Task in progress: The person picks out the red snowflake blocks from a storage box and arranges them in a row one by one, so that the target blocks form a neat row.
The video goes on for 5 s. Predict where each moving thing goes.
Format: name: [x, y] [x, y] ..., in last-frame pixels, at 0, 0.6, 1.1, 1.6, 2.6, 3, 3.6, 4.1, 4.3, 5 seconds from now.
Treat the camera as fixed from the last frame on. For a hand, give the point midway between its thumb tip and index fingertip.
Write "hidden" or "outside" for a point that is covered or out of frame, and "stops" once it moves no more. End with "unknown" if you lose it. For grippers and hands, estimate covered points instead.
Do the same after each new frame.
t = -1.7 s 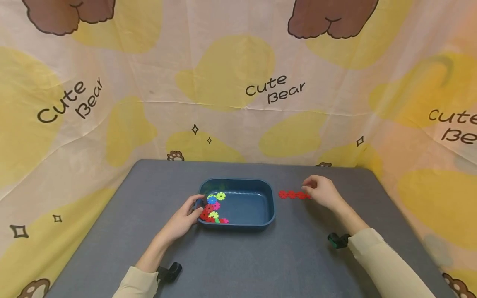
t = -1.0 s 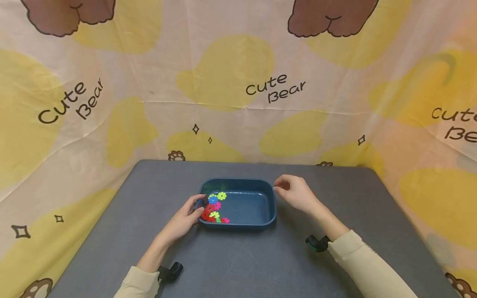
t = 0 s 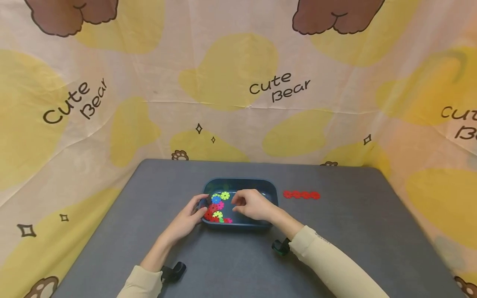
red snowflake block: hidden hidden [227, 212] [228, 214] [243, 204] [258, 200] [290, 194] [317, 191] [321, 191] [325, 195]
right hand: [230, 209] [220, 219] [222, 217] [224, 214] [240, 204] [255, 201] [291, 195] [315, 191] [320, 191] [324, 194]

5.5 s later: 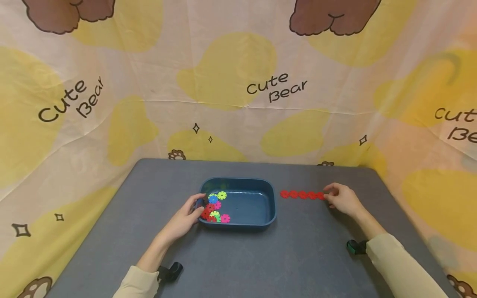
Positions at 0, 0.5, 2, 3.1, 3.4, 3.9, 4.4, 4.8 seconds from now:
red snowflake block: [206, 215] [206, 215] [206, 215] [206, 215] [209, 214] [215, 209] [222, 204] [232, 202]
right hand: [322, 194] [306, 192] [226, 201] [208, 218] [208, 218] [211, 215] [217, 205] [226, 204]

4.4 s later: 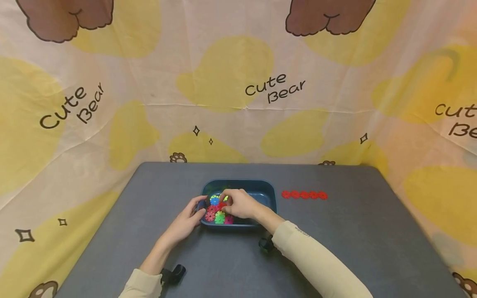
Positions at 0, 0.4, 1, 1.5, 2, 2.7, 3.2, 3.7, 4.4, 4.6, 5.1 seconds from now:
red snowflake block: [222, 205] [233, 203] [260, 199] [286, 195] [309, 194] [329, 191] [332, 193] stops
right hand: [218, 207] [226, 206] [255, 201] [282, 197] [305, 195] [326, 191] [328, 194] [328, 194] [327, 186] [320, 183] [296, 182]

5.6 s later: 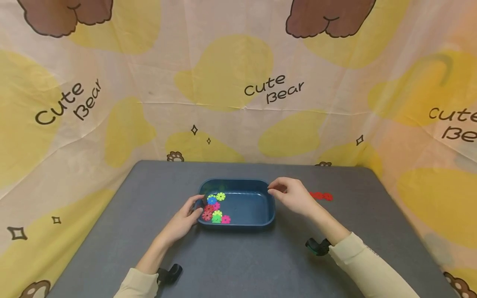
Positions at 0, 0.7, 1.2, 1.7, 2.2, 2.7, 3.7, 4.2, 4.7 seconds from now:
red snowflake block: [207, 216] [207, 216] [207, 216] [207, 216] [207, 216] [207, 214] [212, 208] [231, 203] [261, 196]
right hand: [266, 191] [236, 200] [222, 208] [212, 210] [204, 213] [203, 215] [212, 208] [228, 203] [258, 197]

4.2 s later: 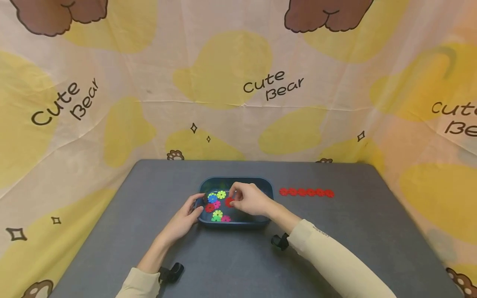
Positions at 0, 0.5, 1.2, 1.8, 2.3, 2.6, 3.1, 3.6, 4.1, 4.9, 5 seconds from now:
red snowflake block: [230, 202] [261, 195] [303, 192] [328, 190] [339, 191] [339, 193] stops
right hand: [228, 202] [258, 196] [301, 193] [327, 189] [338, 190] [338, 192] [339, 192] [326, 187] [295, 188] [247, 192] [241, 192]

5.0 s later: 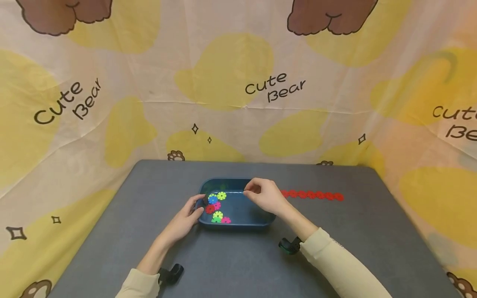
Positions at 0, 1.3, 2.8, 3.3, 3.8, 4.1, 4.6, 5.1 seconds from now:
red snowflake block: [210, 209] [208, 209] [212, 207] [219, 207] [240, 207] [258, 206] [293, 201] [323, 194]
right hand: [242, 193] [205, 208] [207, 208] [215, 209] [235, 209] [254, 207] [292, 201] [321, 196]

